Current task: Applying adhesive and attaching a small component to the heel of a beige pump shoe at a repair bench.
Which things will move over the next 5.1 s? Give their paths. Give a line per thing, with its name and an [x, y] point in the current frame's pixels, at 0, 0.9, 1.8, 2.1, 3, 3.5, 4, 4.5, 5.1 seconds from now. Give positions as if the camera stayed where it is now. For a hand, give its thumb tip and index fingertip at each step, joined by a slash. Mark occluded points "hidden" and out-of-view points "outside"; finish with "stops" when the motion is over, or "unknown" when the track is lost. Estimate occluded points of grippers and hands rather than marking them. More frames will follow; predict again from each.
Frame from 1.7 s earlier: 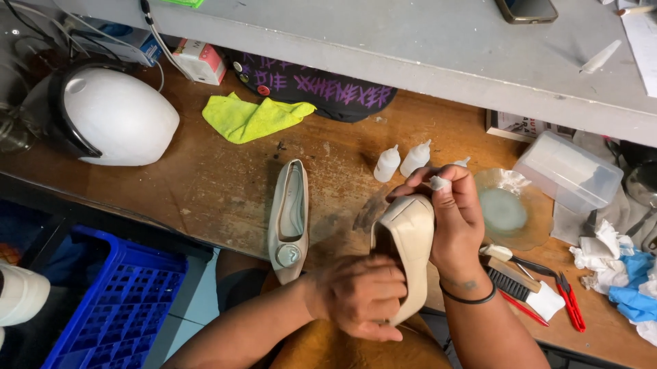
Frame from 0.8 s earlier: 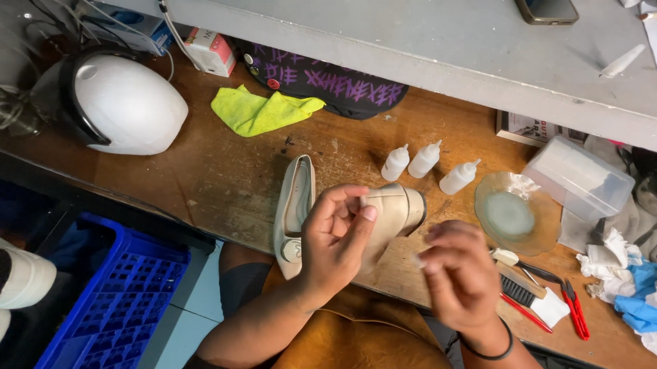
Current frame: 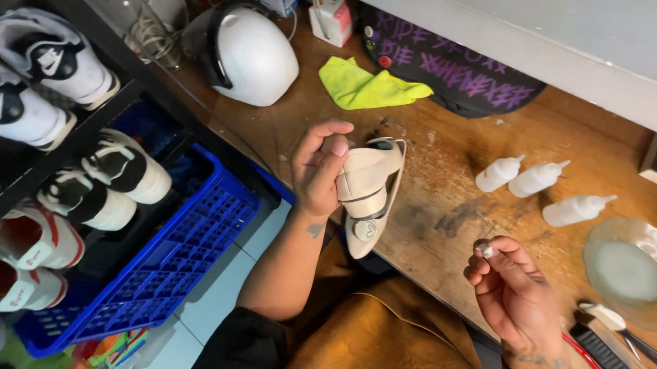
beige pump shoe with round buckle: [364, 182] [318, 140] [436, 199] [434, 201] [483, 226] [457, 238] [467, 237] [507, 242] [485, 250]
small white wad of tissue: [486, 250] [467, 250] [485, 256] [484, 251] [604, 211] [597, 275] [583, 276] [553, 295] [542, 270]
left hand: [340, 147]/[348, 130] [365, 160]/[375, 158] [436, 289]/[432, 296] [429, 294]/[428, 301] [498, 272]/[491, 204] [537, 258]/[526, 198] [533, 260]/[540, 230] [538, 249]/[541, 233] [513, 247]/[509, 232]
right hand: [493, 256]/[493, 248] [475, 257]/[468, 248] [494, 258]/[486, 255] [493, 255]/[485, 252] [607, 216]/[612, 216] [600, 281]/[608, 275] [588, 283]/[594, 281] [564, 303]/[570, 302] [550, 275]/[552, 279]

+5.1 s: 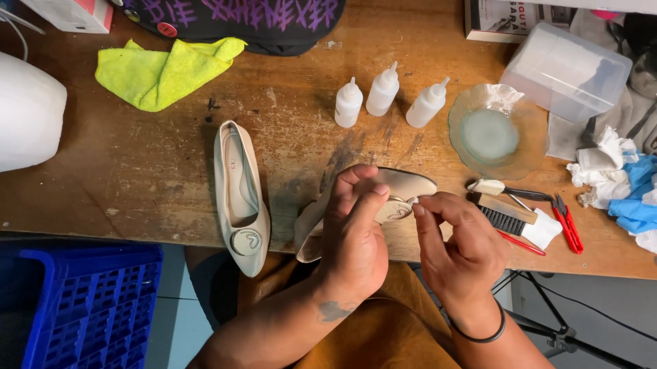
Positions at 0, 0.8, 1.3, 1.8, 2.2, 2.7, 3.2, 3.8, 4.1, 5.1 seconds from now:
beige pump shoe with round buckle: [359, 208] [350, 200] [357, 198] [358, 194] [340, 191] [346, 189] [354, 195] [327, 202] [322, 203] [364, 189]
small white wad of tissue: [414, 203] hidden hidden hidden hidden [423, 171] [389, 176] hidden hidden hidden
left hand: [381, 191]/[372, 176] [362, 192]/[360, 179] [369, 187]/[363, 173] [362, 184]/[354, 170] [353, 178]/[348, 163] [346, 169]/[337, 157] [349, 177]/[345, 163] [352, 179]/[352, 167] [354, 180]/[356, 165] [351, 170]/[352, 158]
right hand: [422, 204]/[424, 208] [410, 199]/[397, 189] [423, 199]/[409, 187] [416, 188]/[406, 185] [405, 180]/[389, 170] [441, 170]/[431, 175] [407, 185]/[399, 178] [405, 181]/[396, 171] [403, 177]/[386, 167] [424, 176]/[412, 172]

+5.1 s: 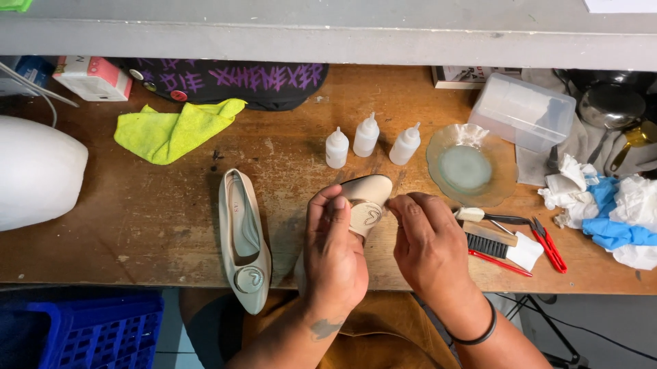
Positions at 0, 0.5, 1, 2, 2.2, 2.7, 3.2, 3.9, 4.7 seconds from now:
beige pump shoe with round buckle: [349, 218] [356, 219] [360, 230] [161, 217] [174, 216] [186, 229] [180, 233] stops
beige pump shoe with round buckle: [244, 240] [244, 240] [244, 240] [244, 240] [244, 240] [244, 240] [240, 242] [260, 253] [282, 237]
small white wad of tissue: hidden hidden [443, 170] [422, 210] [424, 199] hidden hidden hidden hidden
small translucent squeeze bottle: [337, 149] [337, 149] [337, 149] [337, 149] [337, 149] [337, 149] [338, 155] [369, 233] [347, 196]
left hand: [341, 205]/[342, 194] [348, 205]/[348, 193] [354, 214]/[354, 200] [212, 225]/[209, 211] [230, 223]/[223, 211] [235, 249]/[242, 230] [254, 251]/[260, 227] [243, 281]/[256, 258] [283, 249]/[294, 234]
right hand: [403, 206]/[393, 203] [404, 200]/[396, 194] [453, 176]/[446, 177] [432, 208]/[425, 200] [430, 198]/[426, 190] [350, 141]/[344, 140] [351, 128]/[345, 125] [381, 184]/[377, 180] [368, 164]/[366, 167]

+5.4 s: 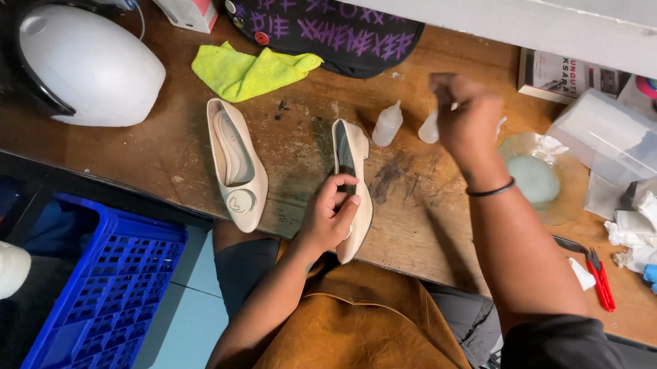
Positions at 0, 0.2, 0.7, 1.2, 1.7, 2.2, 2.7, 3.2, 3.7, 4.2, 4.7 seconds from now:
beige pump shoe with round buckle: [351, 189] [348, 189] [329, 195] [328, 194] [333, 204] [342, 197] [352, 188] stops
small translucent squeeze bottle: [431, 126] [439, 121] [436, 125] [418, 160] [407, 180] [417, 126] [422, 116] stops
left hand: [355, 200]/[357, 186] [350, 198]/[347, 188] [335, 188]/[341, 203] [335, 187]/[342, 195] [340, 190]/[331, 209] [346, 201]/[344, 212] [355, 199]/[344, 219] [356, 199]/[344, 218] [355, 200]/[359, 201] stops
right hand: [434, 90]/[429, 86] [465, 91]/[460, 86] [456, 104]/[454, 95] [456, 136]/[453, 128] [448, 141]/[444, 135] [443, 108]/[432, 100] [375, 203]/[369, 203] [370, 218]/[357, 215] [366, 219]/[356, 215] stops

